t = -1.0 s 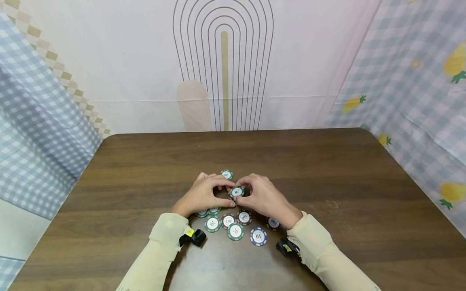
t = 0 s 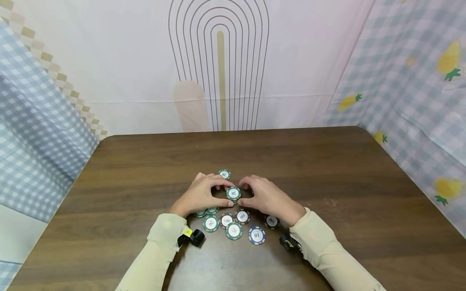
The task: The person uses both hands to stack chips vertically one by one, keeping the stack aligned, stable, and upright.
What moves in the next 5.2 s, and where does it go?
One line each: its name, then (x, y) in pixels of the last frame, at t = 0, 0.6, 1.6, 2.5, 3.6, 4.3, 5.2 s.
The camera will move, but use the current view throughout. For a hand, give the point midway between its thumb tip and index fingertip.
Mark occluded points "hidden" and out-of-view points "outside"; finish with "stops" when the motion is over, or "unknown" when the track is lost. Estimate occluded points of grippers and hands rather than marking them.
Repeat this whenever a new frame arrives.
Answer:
dark brown poker chip: (272, 221) (272, 221) (271, 221) (272, 217) (261, 198) (247, 193) (235, 192)
right hand: (240, 194) (263, 212) (268, 221) (271, 218) (261, 198) (247, 194) (235, 193)

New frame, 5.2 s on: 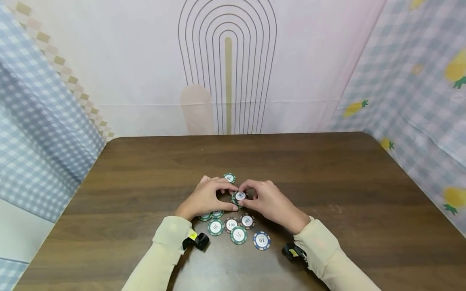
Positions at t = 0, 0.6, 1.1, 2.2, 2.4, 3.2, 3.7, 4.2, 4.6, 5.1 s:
green poker chip: (229, 178) (229, 178) (229, 178) (229, 179) (229, 179) (230, 182) (227, 182) (229, 187) (229, 186) (235, 191)
left hand: (241, 200) (240, 200) (242, 198) (230, 174) (232, 177) (234, 180) (233, 183) (232, 189) (233, 188) (238, 193)

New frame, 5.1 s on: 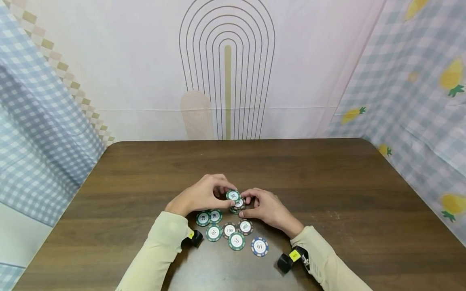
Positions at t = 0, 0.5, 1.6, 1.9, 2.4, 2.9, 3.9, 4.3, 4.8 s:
green poker chip: (203, 218) (203, 218) (203, 218) (203, 218) (204, 218) (203, 214) (208, 207) (222, 202) (230, 196)
left hand: (237, 197) (241, 202) (222, 201) (209, 210) (207, 219) (206, 217) (213, 210) (225, 204) (233, 197)

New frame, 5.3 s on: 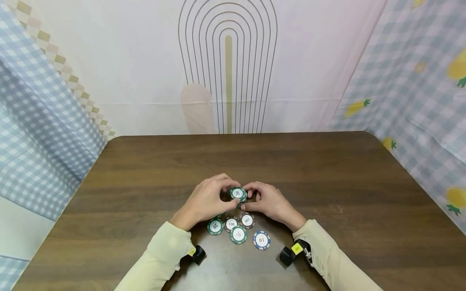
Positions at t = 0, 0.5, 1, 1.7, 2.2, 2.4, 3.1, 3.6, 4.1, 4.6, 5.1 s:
green poker chip: (217, 211) (217, 211) (217, 211) (217, 211) (215, 210) (214, 209) (216, 209) (216, 202) (217, 195) (225, 191) (231, 189)
left hand: (241, 194) (243, 193) (234, 188) (220, 209) (221, 210) (220, 211) (220, 210) (219, 204) (221, 197) (228, 194) (235, 191)

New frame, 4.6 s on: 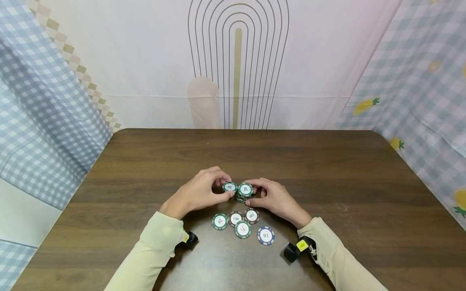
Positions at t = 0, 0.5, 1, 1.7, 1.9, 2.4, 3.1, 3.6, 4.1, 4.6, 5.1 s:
green poker chip: (230, 187) (236, 185) (243, 186) stops
left hand: (233, 189) (240, 187) (247, 187) (249, 189) (249, 190) (246, 185) (227, 208) (226, 220) stops

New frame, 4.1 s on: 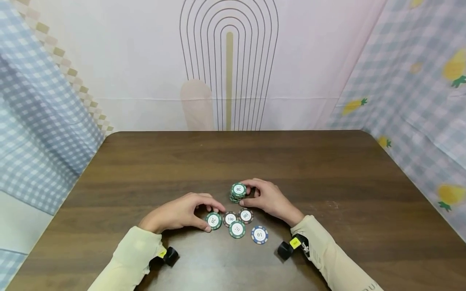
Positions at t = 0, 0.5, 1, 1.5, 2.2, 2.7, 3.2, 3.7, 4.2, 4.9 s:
green poker chip: (213, 220) (215, 219) (214, 218) (212, 219) (215, 210) (216, 206) (225, 192) (231, 188) (236, 186) (238, 189)
left hand: (221, 221) (220, 219) (219, 220) (217, 220) (220, 213) (221, 209) (230, 195) (237, 190) (241, 187) (242, 189)

